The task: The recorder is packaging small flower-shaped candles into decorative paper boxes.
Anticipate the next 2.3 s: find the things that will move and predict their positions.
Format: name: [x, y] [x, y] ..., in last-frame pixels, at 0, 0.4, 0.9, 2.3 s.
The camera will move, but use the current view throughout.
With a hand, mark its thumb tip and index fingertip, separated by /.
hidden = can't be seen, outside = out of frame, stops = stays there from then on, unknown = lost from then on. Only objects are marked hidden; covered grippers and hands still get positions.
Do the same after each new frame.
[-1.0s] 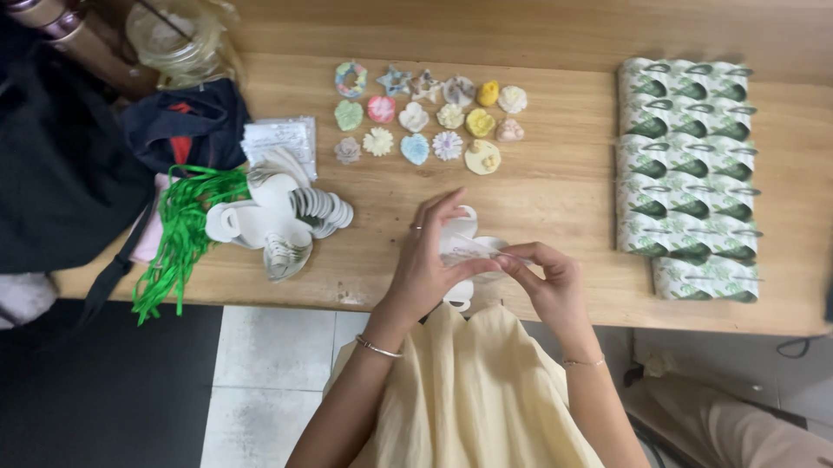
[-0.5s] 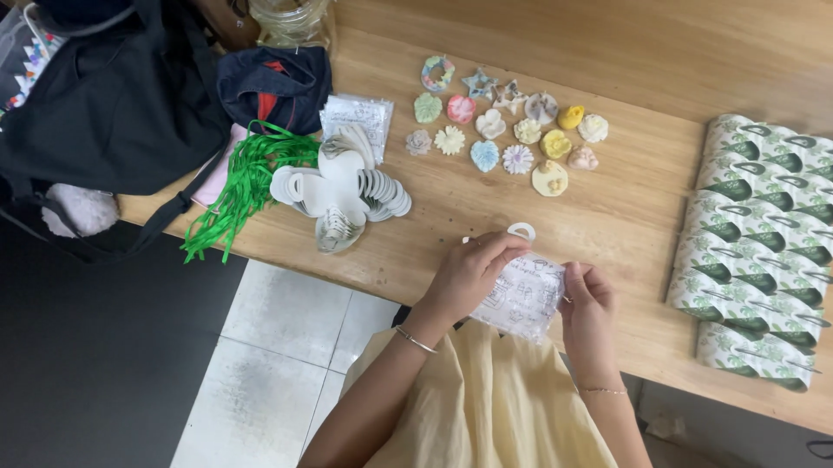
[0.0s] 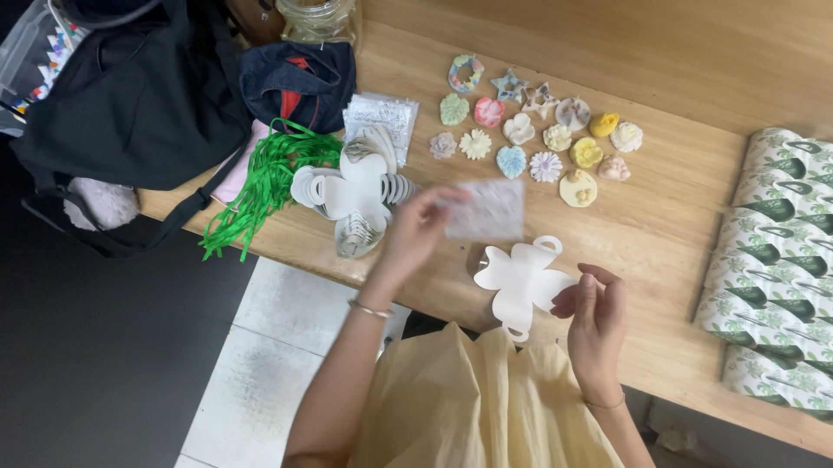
small printed plastic bag: [485, 209] [360, 85] [384, 118] [372, 128]
flat white petal-shaped paper box: [525, 282] [525, 282] [517, 270] [312, 165]
left hand: [448, 215]/[465, 199] [329, 93]/[343, 67] [351, 111]/[366, 103] [334, 222]/[317, 203]
right hand: [588, 278]/[581, 272] [567, 277]/[562, 270] [544, 282]/[545, 272] [567, 280]/[562, 269]

